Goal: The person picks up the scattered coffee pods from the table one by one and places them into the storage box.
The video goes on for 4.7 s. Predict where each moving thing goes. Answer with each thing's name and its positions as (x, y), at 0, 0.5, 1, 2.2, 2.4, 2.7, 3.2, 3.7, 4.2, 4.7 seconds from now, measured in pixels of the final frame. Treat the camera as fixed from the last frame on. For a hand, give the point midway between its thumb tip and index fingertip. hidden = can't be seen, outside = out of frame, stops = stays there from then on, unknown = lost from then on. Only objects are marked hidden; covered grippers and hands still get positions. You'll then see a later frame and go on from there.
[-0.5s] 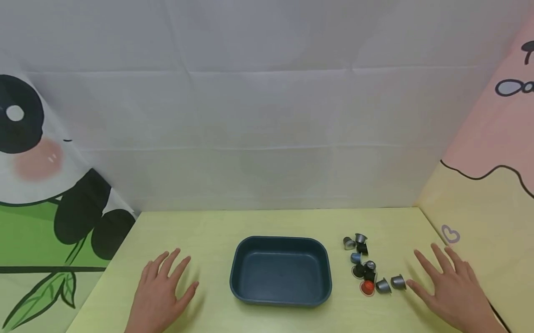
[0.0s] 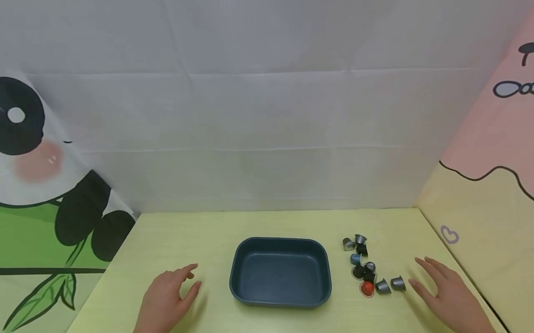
silver coffee pod: (398, 284) (398, 284) (398, 284) (398, 286) (398, 286) (399, 286) (401, 282) (400, 276) (392, 269) (380, 263)
left hand: (193, 273) (212, 278) (225, 277) (237, 278) stops
right hand: (402, 271) (394, 272) (391, 274) (383, 284) (383, 284) (384, 285) (385, 282) (387, 276) (378, 269) (367, 263)

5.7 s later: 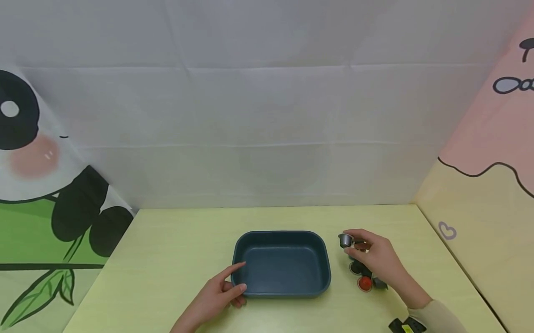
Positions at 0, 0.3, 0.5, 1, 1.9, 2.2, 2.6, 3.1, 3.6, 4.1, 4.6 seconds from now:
silver coffee pod: (345, 240) (331, 232) (322, 227) (302, 219) (275, 213) (267, 217) (262, 227) (257, 243) (256, 252) (256, 254) (256, 257)
right hand: (336, 242) (322, 233) (312, 228) (293, 220) (267, 214) (261, 217) (255, 228) (250, 244) (248, 253) stops

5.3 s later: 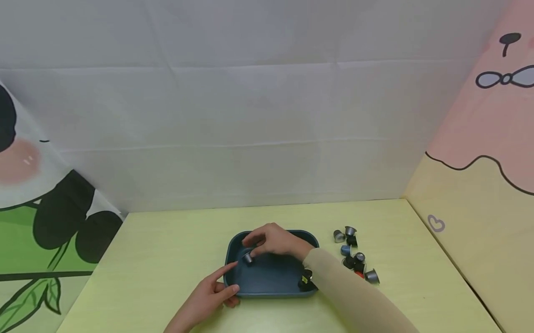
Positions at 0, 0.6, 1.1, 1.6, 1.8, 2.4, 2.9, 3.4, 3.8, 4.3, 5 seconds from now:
right hand: (240, 248) (247, 227) (272, 215) (310, 222) (321, 228) (350, 249) (359, 257) (362, 265) (362, 270) (364, 274) (365, 274)

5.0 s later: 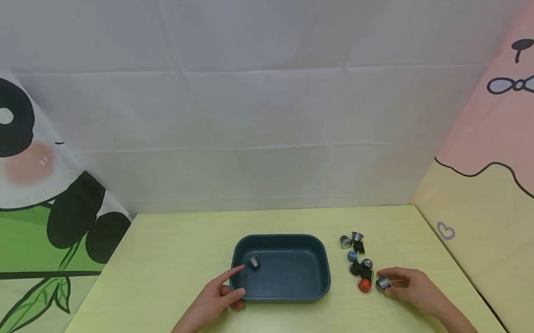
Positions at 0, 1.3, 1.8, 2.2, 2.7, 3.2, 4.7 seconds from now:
silver coffee pod: (383, 283) (384, 269) (365, 261) (351, 255) (332, 245) (314, 235) (274, 226)
right hand: (372, 280) (374, 265) (357, 258) (342, 253) (323, 244) (304, 235) (267, 224)

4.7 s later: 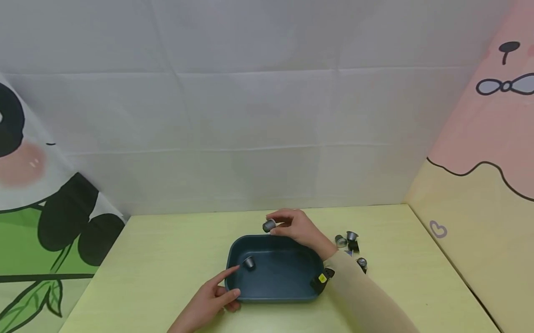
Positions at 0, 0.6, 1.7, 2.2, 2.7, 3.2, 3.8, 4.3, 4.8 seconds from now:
silver coffee pod: (269, 226) (263, 237) (258, 259) stops
right hand: (262, 224) (255, 236) (250, 259) (249, 256) (251, 244) (268, 223) (305, 223) (324, 236) (341, 250)

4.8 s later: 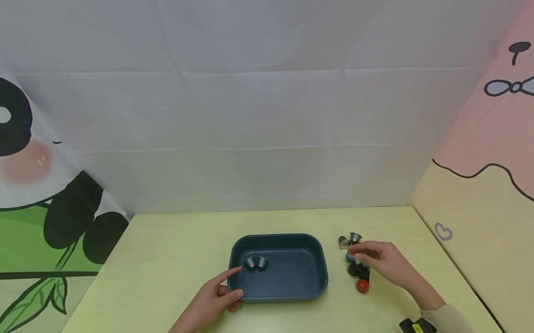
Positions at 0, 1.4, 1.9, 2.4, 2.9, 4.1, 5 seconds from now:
red coffee pod: (362, 286) (362, 288) (362, 288) (363, 287) (365, 280) (356, 258) (323, 235)
right hand: (344, 252) (352, 285) (352, 287) (354, 286) (356, 280) (346, 256) (313, 235)

